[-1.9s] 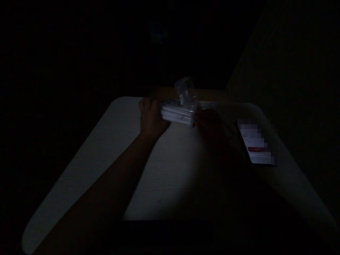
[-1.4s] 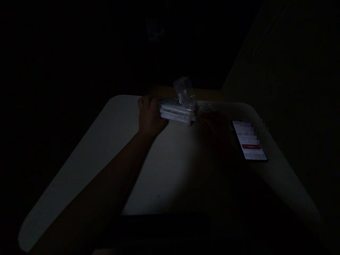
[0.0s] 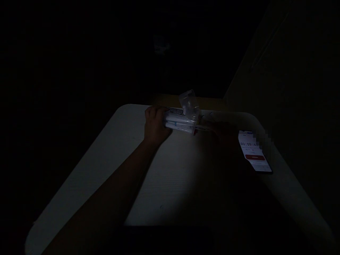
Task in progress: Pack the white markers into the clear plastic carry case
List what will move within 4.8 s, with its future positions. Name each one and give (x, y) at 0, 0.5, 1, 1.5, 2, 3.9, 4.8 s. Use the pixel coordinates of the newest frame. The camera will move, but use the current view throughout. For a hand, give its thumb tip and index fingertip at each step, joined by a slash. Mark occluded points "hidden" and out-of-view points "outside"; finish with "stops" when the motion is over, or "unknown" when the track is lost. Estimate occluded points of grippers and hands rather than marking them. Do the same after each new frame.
white marker: (198, 127) (237, 114) (221, 128) (220, 128) (219, 126) (219, 126) hidden
right hand: (211, 131)/(204, 122) (246, 124)/(246, 117) (224, 131)/(228, 127) (220, 129)/(216, 119) (203, 135)/(191, 123) unknown

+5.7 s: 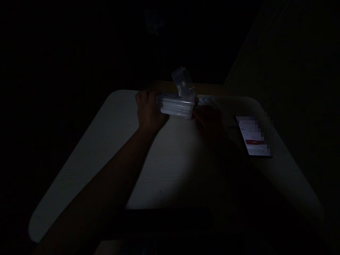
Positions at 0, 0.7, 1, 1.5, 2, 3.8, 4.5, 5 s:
white marker with red tip: hidden (175, 113) (178, 114) (179, 116) (179, 115) (214, 110) hidden hidden
right hand: (196, 119)/(190, 113) (196, 118)/(190, 113) (198, 118)/(196, 115) (197, 121)/(192, 116) (197, 121)/(192, 116) (221, 118)/(218, 107) (212, 117)/(204, 103) (207, 117)/(200, 105)

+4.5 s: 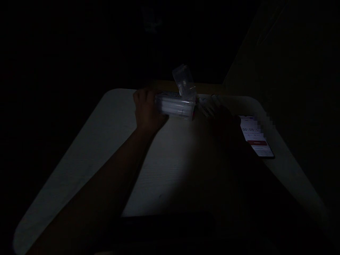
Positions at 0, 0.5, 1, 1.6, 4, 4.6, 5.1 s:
right hand: (213, 117)/(205, 102) (207, 116)/(200, 104) (200, 120)/(192, 111) (201, 118)/(199, 115) (207, 120)/(203, 104) (200, 123)/(189, 112) (199, 122)/(192, 113)

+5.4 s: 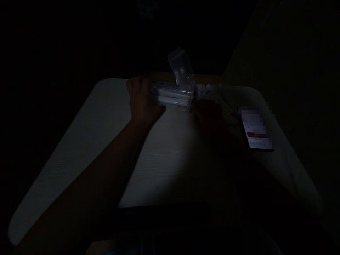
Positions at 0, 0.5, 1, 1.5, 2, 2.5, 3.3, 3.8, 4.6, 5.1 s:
white marker with green tip: (173, 101) (172, 102) (173, 102) (180, 105) (177, 103) (187, 103) (213, 101) (215, 105) hidden hidden
right hand: (197, 115)/(189, 102) (195, 115)/(188, 104) (197, 114)/(190, 105) (197, 111)/(195, 106) (194, 112)/(192, 105) (195, 112)/(192, 106) (216, 102)/(210, 95) (221, 107)/(214, 101) (202, 113)/(199, 100) (201, 112)/(196, 97)

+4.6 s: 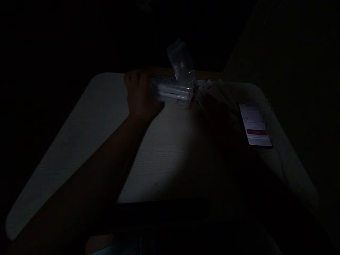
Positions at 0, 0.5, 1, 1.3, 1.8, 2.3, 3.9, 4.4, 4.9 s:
white marker: hidden hidden (172, 95) (173, 95) (177, 98) (177, 97) hidden (219, 95) (220, 94)
right hand: (201, 109)/(199, 96) (201, 108)/(196, 93) (196, 111)/(188, 97) (195, 110)/(186, 99) (197, 107)/(192, 102) (195, 109)/(190, 103) unknown

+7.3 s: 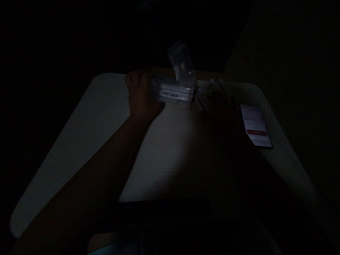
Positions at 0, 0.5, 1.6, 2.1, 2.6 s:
white marker: (171, 94) (171, 94) (174, 96) (178, 98) (177, 99)
right hand: (203, 108)/(199, 94) (198, 109)/(188, 96) (194, 108)/(192, 106) (195, 110)/(187, 99) (194, 108)/(189, 100)

